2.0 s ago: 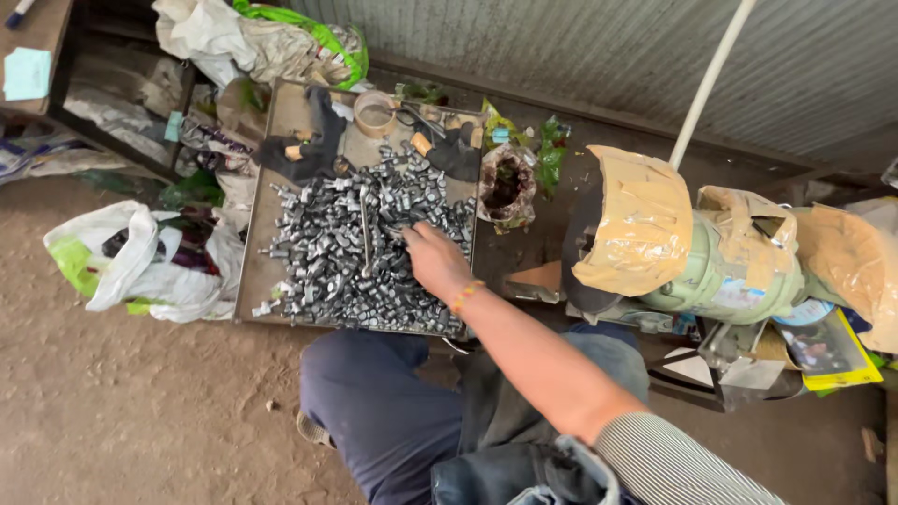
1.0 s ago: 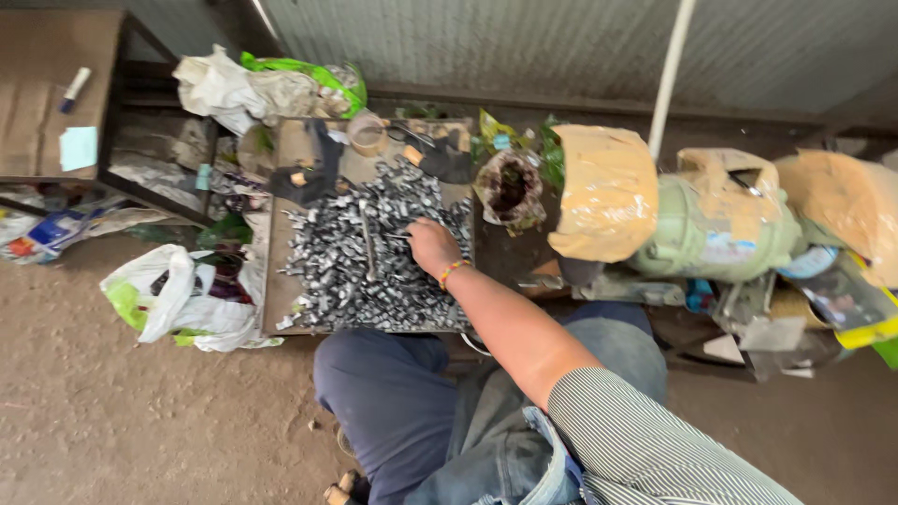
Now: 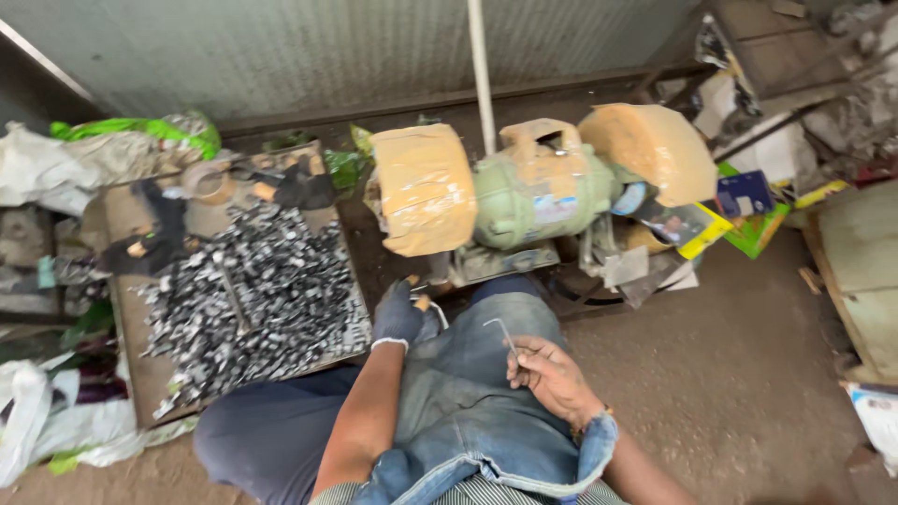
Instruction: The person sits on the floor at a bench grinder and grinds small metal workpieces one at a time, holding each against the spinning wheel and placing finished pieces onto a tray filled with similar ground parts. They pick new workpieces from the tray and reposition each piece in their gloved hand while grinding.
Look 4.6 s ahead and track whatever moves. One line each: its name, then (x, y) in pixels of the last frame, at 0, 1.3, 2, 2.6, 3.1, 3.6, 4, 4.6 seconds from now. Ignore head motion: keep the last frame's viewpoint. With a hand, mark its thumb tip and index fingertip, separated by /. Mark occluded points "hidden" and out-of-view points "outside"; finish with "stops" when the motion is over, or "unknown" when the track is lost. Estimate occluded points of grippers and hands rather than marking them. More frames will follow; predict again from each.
L-shaped hex key: (507, 337) (436, 301) (471, 296) (482, 298) (479, 297) (493, 294) stops
long steel wrench: (234, 297) (231, 287) (400, 364) (440, 313) (447, 304) (404, 341) (430, 311) (446, 317)
slotted metal tool rest with arm: hidden (458, 298) (452, 324) (454, 353) (460, 349) (448, 350) stops
left hand: (429, 296)/(413, 274) (250, 301)/(227, 296) (378, 401)/(373, 378) (438, 362)/(434, 349) (452, 350)/(447, 341) (398, 390)/(393, 380) (417, 363)/(409, 351) (421, 372)/(414, 360)
right hand: (523, 355)/(509, 345) (464, 285)/(456, 288) (474, 291)/(462, 289) (484, 307)/(470, 309) (480, 306)/(463, 307) (491, 309)/(480, 310) (488, 311)/(478, 310) (485, 301)/(484, 310)

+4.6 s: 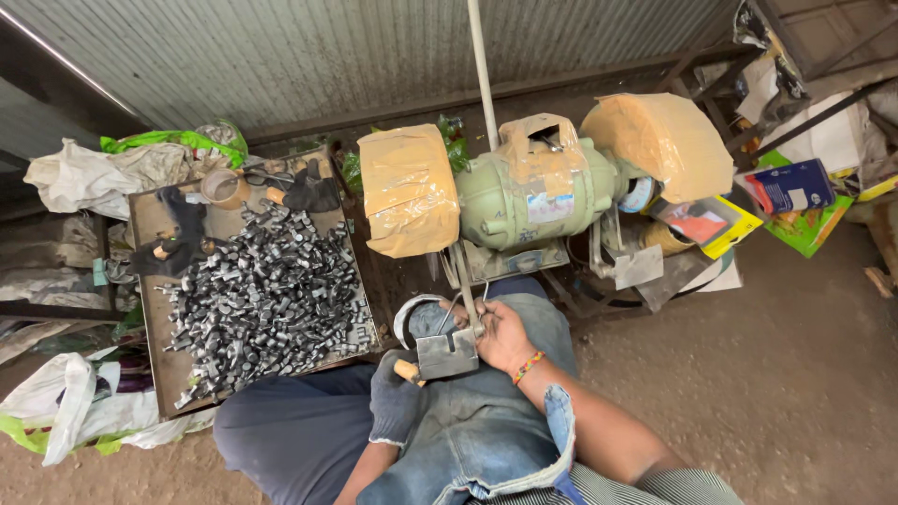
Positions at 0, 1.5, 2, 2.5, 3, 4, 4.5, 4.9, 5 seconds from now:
L-shaped hex key: (485, 292) (482, 290) (483, 293) (483, 295) (483, 294) (489, 299) (497, 291) (497, 276) (497, 277)
long steel wrench: (446, 317) (434, 312) (436, 298) (438, 297) (438, 297) (439, 296) (441, 298) (443, 305) (443, 306)
left hand: (420, 372)/(413, 360) (424, 339)/(437, 334) (438, 305)/(456, 303) (440, 307)/(460, 307) (440, 306)/(460, 309) (442, 300)/(458, 295) (445, 299)/(469, 297) (448, 305)/(470, 301) (450, 307)/(472, 302)
right hand: (484, 301)/(482, 310) (480, 298)/(476, 309) (481, 299)/(474, 308) (482, 300)/(475, 310) (481, 301)/(474, 310) (492, 315)/(481, 317) (491, 304)/(474, 299) (489, 285)/(474, 286) (489, 284)/(474, 285)

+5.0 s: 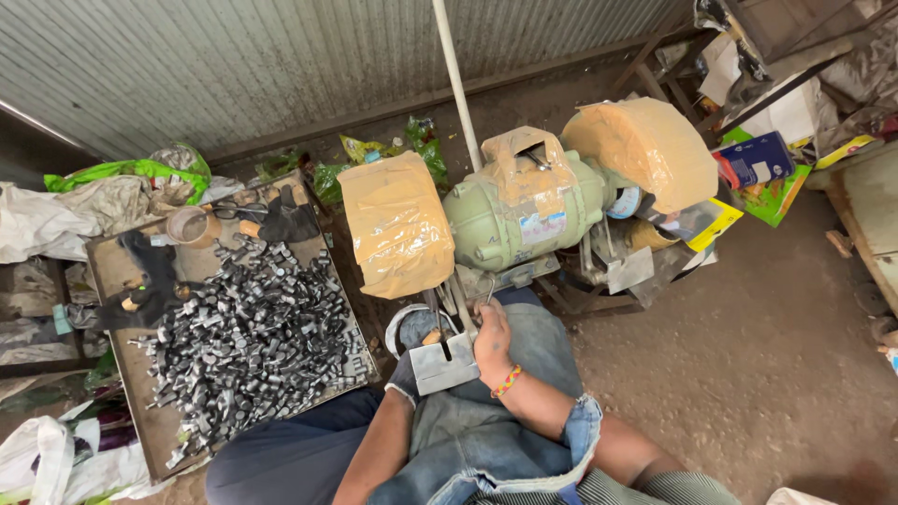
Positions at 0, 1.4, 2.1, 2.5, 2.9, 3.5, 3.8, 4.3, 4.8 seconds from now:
L-shaped hex key: (491, 292) (492, 316) (495, 296) (487, 291) (485, 287) (481, 284) (490, 296) (487, 293) (485, 290)
long steel wrench: (439, 325) (443, 329) (441, 317) (437, 306) (436, 304) stops
slotted metal tool rest with arm: (443, 365) (443, 366) (434, 335) (430, 323) stops
left hand: (447, 326)/(468, 318) (459, 346)/(468, 338) stops
right hand: (484, 299)/(469, 301) (457, 332)/(469, 325) (459, 314)/(467, 296) (454, 309)/(461, 286) (451, 304)/(457, 280) (451, 303)/(459, 280) (456, 313)/(466, 293) (454, 305)/(459, 284) (451, 303)/(456, 280)

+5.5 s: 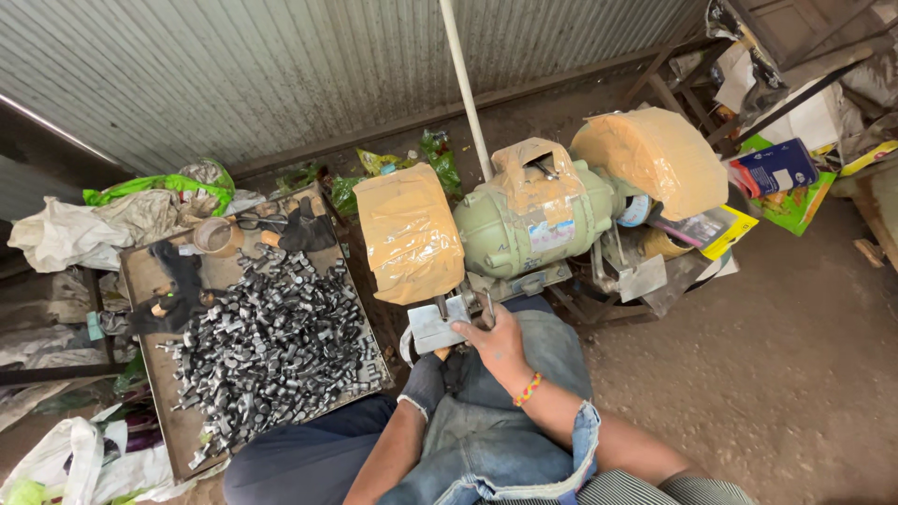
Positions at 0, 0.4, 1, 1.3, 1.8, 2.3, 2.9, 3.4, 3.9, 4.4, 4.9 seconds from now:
left hand: (472, 353)/(477, 343) (476, 356)/(482, 346) (474, 356)/(480, 347) (475, 357)/(481, 348) (474, 357)/(480, 348) (477, 357)/(482, 348) (483, 355)/(488, 347) (481, 351)/(486, 343) (482, 341)/(487, 335) stops
right hand: (458, 322)/(471, 297) (464, 314)/(469, 301) (461, 310)/(466, 302) (462, 298)/(464, 307) (468, 293)/(466, 290) (475, 293)/(469, 296) (490, 297)/(481, 304) (476, 284)/(466, 280) stops

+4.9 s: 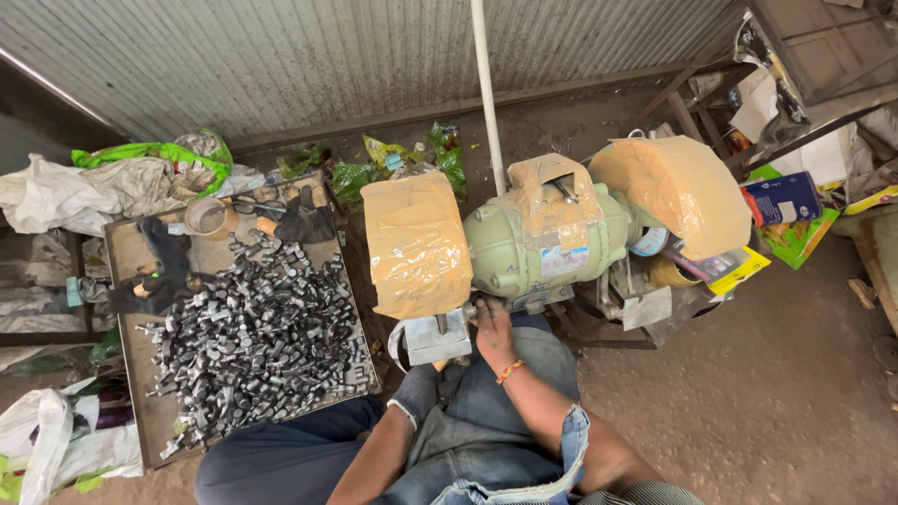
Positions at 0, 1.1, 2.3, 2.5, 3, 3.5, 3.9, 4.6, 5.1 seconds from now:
right hand: (476, 291)/(465, 288) (480, 292)/(472, 286) (492, 302)/(492, 318) (496, 304)/(487, 316) (481, 295)/(470, 293) (479, 292)/(468, 293) (480, 294)/(469, 291) (479, 296)/(468, 298) (481, 291)/(470, 290)

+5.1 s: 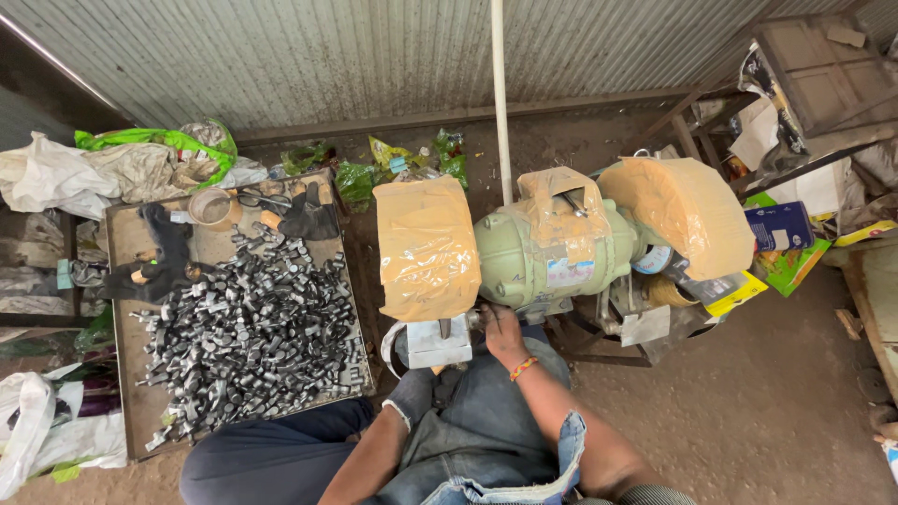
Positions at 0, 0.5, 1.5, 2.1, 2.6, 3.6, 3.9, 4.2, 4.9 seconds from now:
right hand: (481, 299)/(470, 297) (482, 306)/(472, 303) (491, 314)/(481, 322) (485, 306)/(475, 308) (483, 304)/(473, 301) (492, 311)/(486, 325) (488, 307)/(478, 314) (483, 304)/(471, 306) (481, 301)/(468, 304)

